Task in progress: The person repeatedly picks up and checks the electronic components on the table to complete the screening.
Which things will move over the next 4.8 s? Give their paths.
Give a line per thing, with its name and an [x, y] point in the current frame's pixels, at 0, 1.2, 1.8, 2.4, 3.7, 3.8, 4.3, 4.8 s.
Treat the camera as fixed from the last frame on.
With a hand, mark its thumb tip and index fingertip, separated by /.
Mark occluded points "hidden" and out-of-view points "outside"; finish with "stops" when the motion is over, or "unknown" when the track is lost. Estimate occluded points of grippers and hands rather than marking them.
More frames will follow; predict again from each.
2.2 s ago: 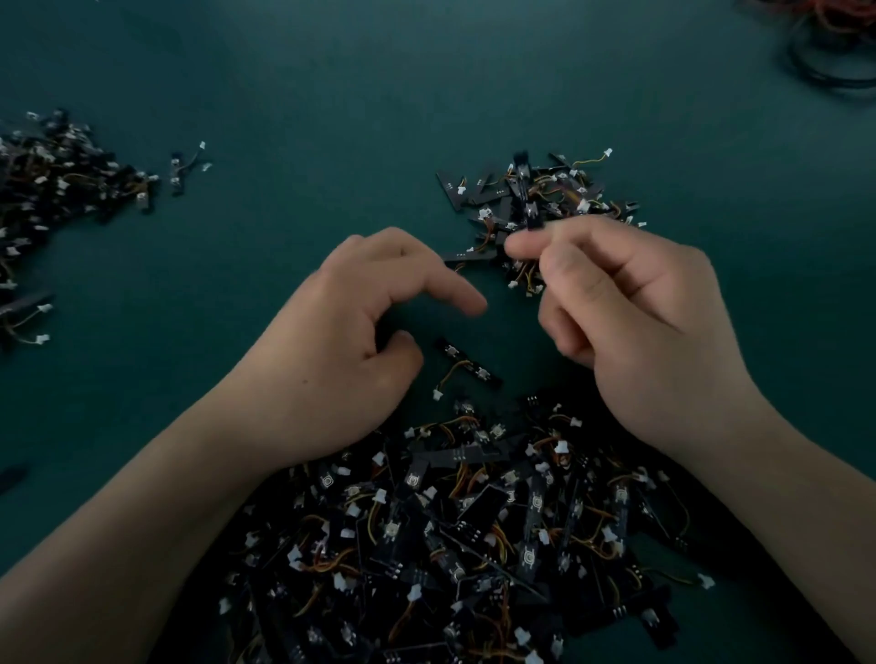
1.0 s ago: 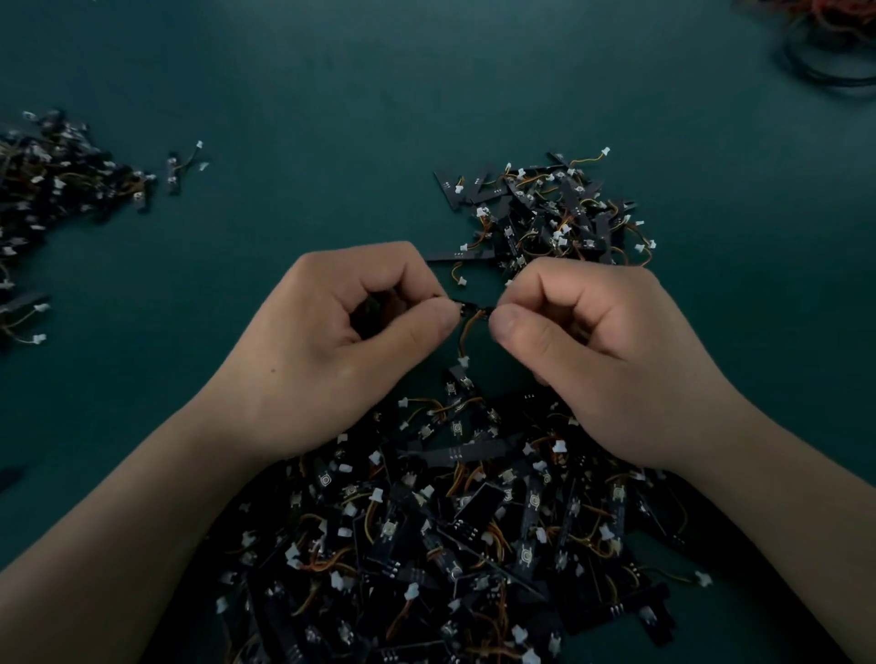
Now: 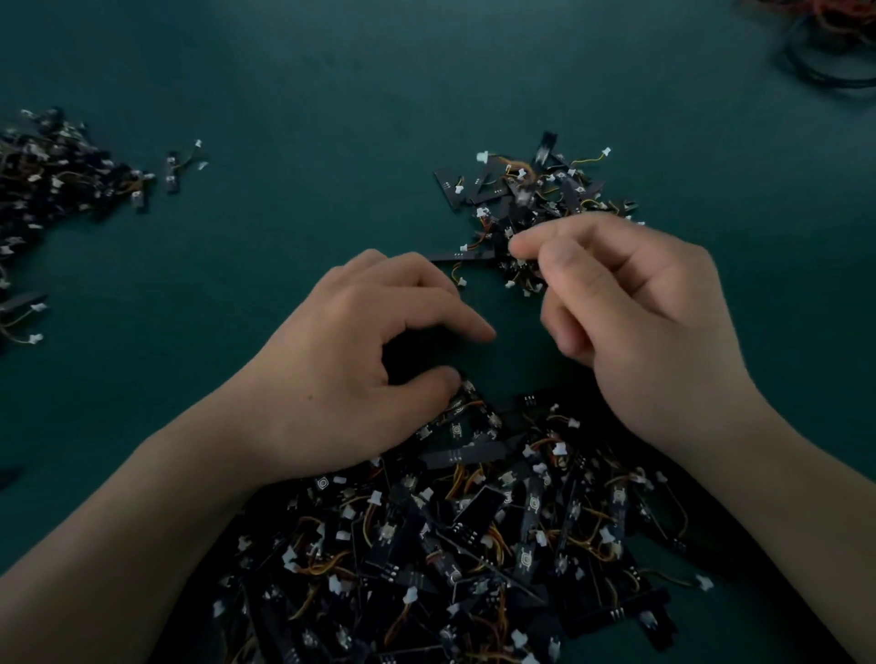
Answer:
small black circuit strip with orange wire: [469, 394] [474, 329] [529, 267] hidden hidden hidden hidden hidden
small black circuit strip with orange wire: hidden [456, 408] [456, 408] hidden [477, 322] [477, 324] [511, 237] [435, 212]
left hand: [455, 376]/[496, 346] [457, 322]/[430, 343] [464, 321]/[471, 301] [478, 352]/[464, 348] [458, 312]/[429, 331] [461, 313]/[430, 328] [416, 325]/[459, 299] [436, 372]/[462, 377]
right hand: [549, 243]/[515, 265] [488, 324]/[513, 365] [541, 271]/[543, 333] [512, 287]/[517, 358] [489, 318]/[529, 349] [488, 324]/[521, 355] [543, 258]/[545, 316] [530, 263]/[501, 300]

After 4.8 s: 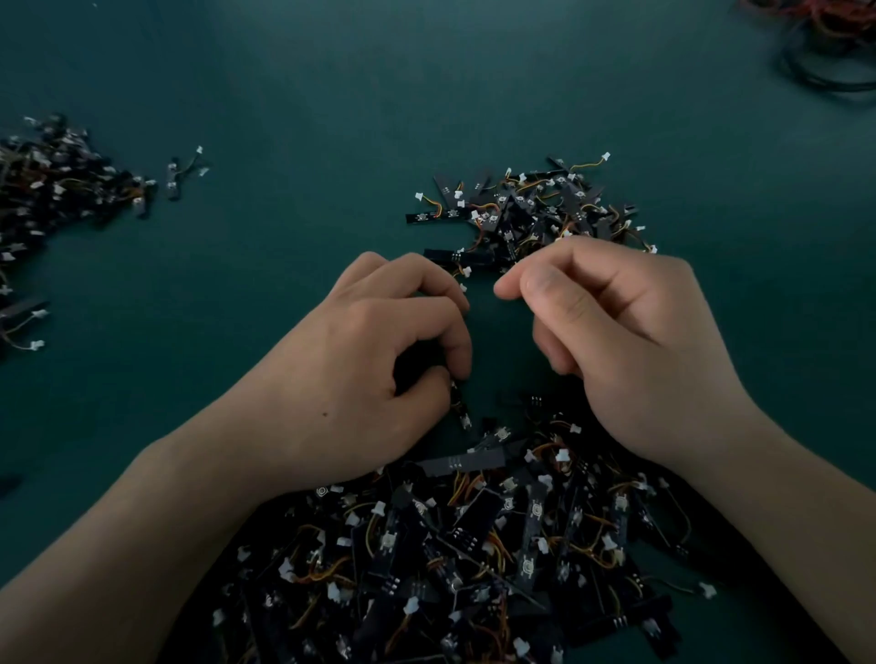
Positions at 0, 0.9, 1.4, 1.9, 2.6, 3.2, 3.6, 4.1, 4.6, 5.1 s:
small black circuit strip with orange wire: [458, 404] [463, 309] [474, 319] [471, 332] hidden hidden hidden hidden hidden hidden
small black circuit strip with orange wire: hidden hidden hidden hidden hidden [490, 339] [482, 325] [476, 327] [477, 339] [477, 328]
left hand: [437, 377]/[463, 382] [452, 316]/[448, 297] [452, 314]/[430, 348] [454, 328]/[431, 353] [469, 368]/[481, 352] [465, 340]/[460, 344] [461, 315]/[451, 334] [460, 324]/[435, 342] [467, 339]/[435, 354] [460, 328]/[436, 347]
right hand: [530, 268]/[501, 305] [488, 318]/[496, 355] [493, 307]/[500, 353] [486, 328]/[515, 373] [535, 272]/[504, 374] [542, 259]/[504, 328] [499, 318]/[507, 356] [496, 320]/[498, 351] [491, 330]/[498, 360] [493, 321]/[498, 353]

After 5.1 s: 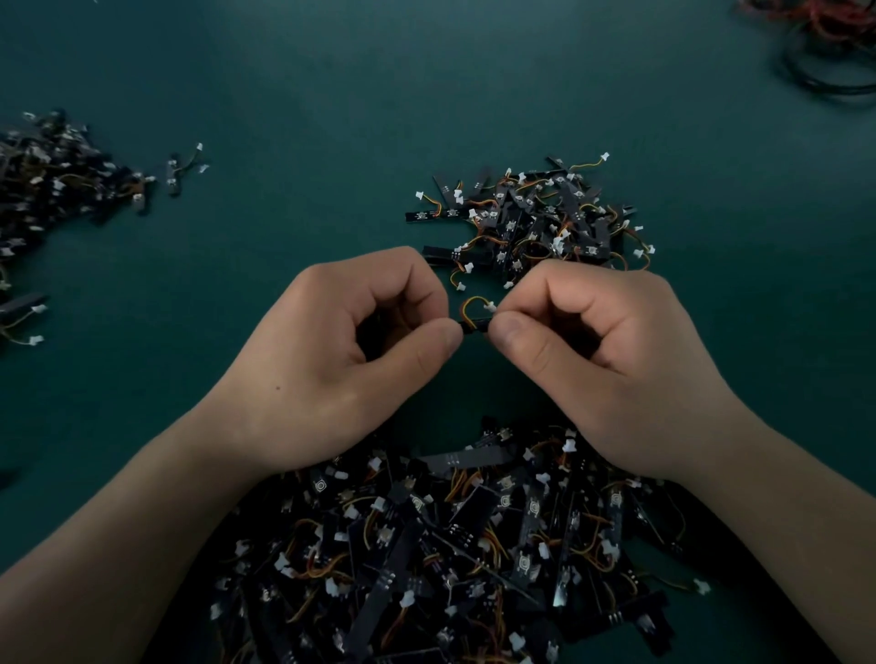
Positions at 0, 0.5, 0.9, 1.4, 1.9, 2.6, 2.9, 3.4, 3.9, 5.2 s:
small black circuit strip with orange wire: hidden hidden hidden [496, 443] [461, 360] [443, 314] [439, 301] [481, 294] [478, 315] hidden
long black circuit strip with orange wire: hidden hidden hidden hidden [495, 390] [499, 352] [558, 287] hidden hidden hidden
left hand: [459, 325]/[435, 344] [449, 329]/[426, 348] [447, 323]/[426, 341] [500, 480]/[500, 436] [470, 339]/[453, 331] [426, 293]/[413, 298] [408, 277]/[397, 285] [451, 290]/[448, 281] [453, 303]/[417, 344] [438, 435]/[498, 437]
right hand: [491, 319]/[496, 350] [483, 319]/[497, 354] [483, 322]/[515, 368] [537, 256]/[489, 270] [520, 288]/[509, 369] [524, 315]/[533, 345] [569, 262]/[565, 303] [527, 279]/[506, 341] [502, 312]/[506, 353] [526, 271]/[497, 288]

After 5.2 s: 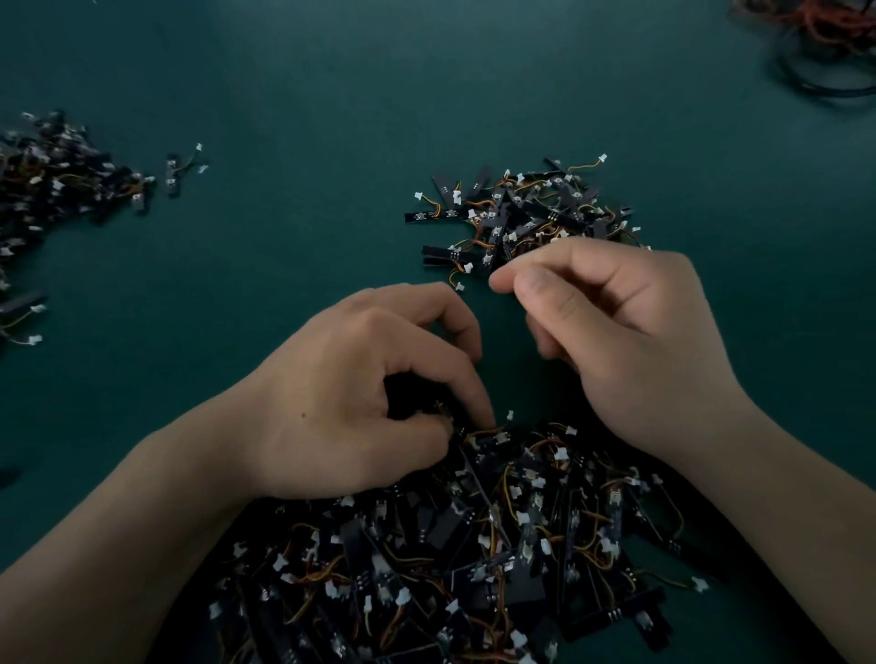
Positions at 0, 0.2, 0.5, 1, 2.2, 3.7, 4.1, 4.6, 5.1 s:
small black circuit strip with orange wire: [453, 418] [460, 399] [478, 348] [479, 364] [478, 329] hidden hidden hidden hidden
small black circuit strip with orange wire: hidden hidden [472, 421] [472, 421] [472, 421] [472, 421] [480, 422] [473, 351] [452, 309]
left hand: [438, 434]/[498, 436] [456, 414]/[483, 421] [463, 339]/[456, 371] [480, 371]/[458, 393] [456, 310]/[461, 351] [485, 445]/[511, 417] [477, 410]/[461, 408] [462, 321]/[453, 348] [420, 261]/[417, 309]
right hand: [525, 271]/[496, 288] [522, 275]/[496, 299] [525, 294]/[518, 378] [482, 345]/[491, 376] [488, 324]/[517, 353] [511, 282]/[490, 317] [504, 288]/[489, 332] [466, 362]/[550, 403] [500, 386]/[532, 399]

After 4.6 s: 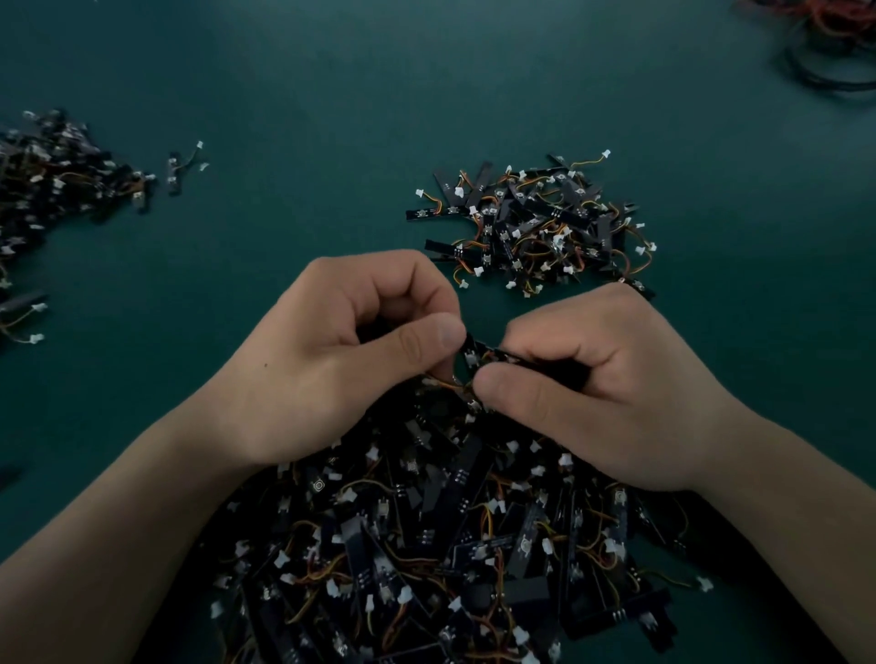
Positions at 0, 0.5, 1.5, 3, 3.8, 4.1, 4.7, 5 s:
small black circuit strip with orange wire: [475, 349] [454, 306] [475, 318] hidden hidden hidden hidden hidden
small black circuit strip with orange wire: hidden hidden hidden [476, 402] [471, 325] [473, 323] [481, 318] [479, 333]
left hand: [463, 319]/[455, 346] [421, 259]/[418, 307] [457, 307]/[432, 364] [464, 399]/[480, 397] [453, 273]/[451, 283] [452, 276]/[453, 296] [460, 306]/[438, 354] [456, 316]/[430, 361]
right hand: [468, 360]/[553, 401] [503, 384]/[534, 397] [490, 311]/[518, 369] [529, 282]/[505, 318] [501, 309]/[502, 373] [481, 335]/[512, 367] [502, 315]/[515, 358] [493, 324]/[511, 363]

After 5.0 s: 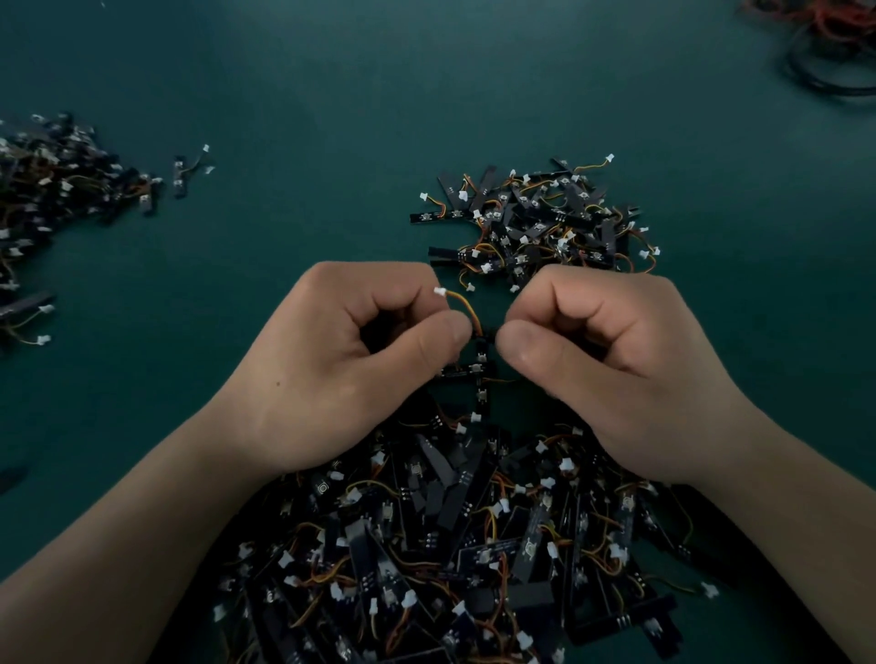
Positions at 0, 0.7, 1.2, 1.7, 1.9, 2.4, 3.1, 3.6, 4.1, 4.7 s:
small black circuit strip with orange wire: [460, 371] [460, 371] [460, 371] [468, 384] [472, 376] [463, 367] [479, 322] [482, 332] [478, 337] hidden
left hand: [460, 320]/[434, 364] [464, 323]/[422, 371] [462, 321]/[439, 366] [459, 382]/[468, 384] [471, 358]/[472, 370] [468, 336]/[457, 316] [463, 314]/[440, 346] [464, 325]/[434, 357] [462, 331]/[435, 359] [452, 384]/[512, 337]
right hand: [497, 328]/[515, 366] [491, 330]/[514, 363] [494, 334]/[558, 386] [526, 284]/[499, 296] [519, 290]/[499, 315] [472, 372]/[473, 367] [491, 326]/[519, 354] [493, 332]/[526, 361] [489, 336]/[522, 365] [537, 269]/[507, 269]

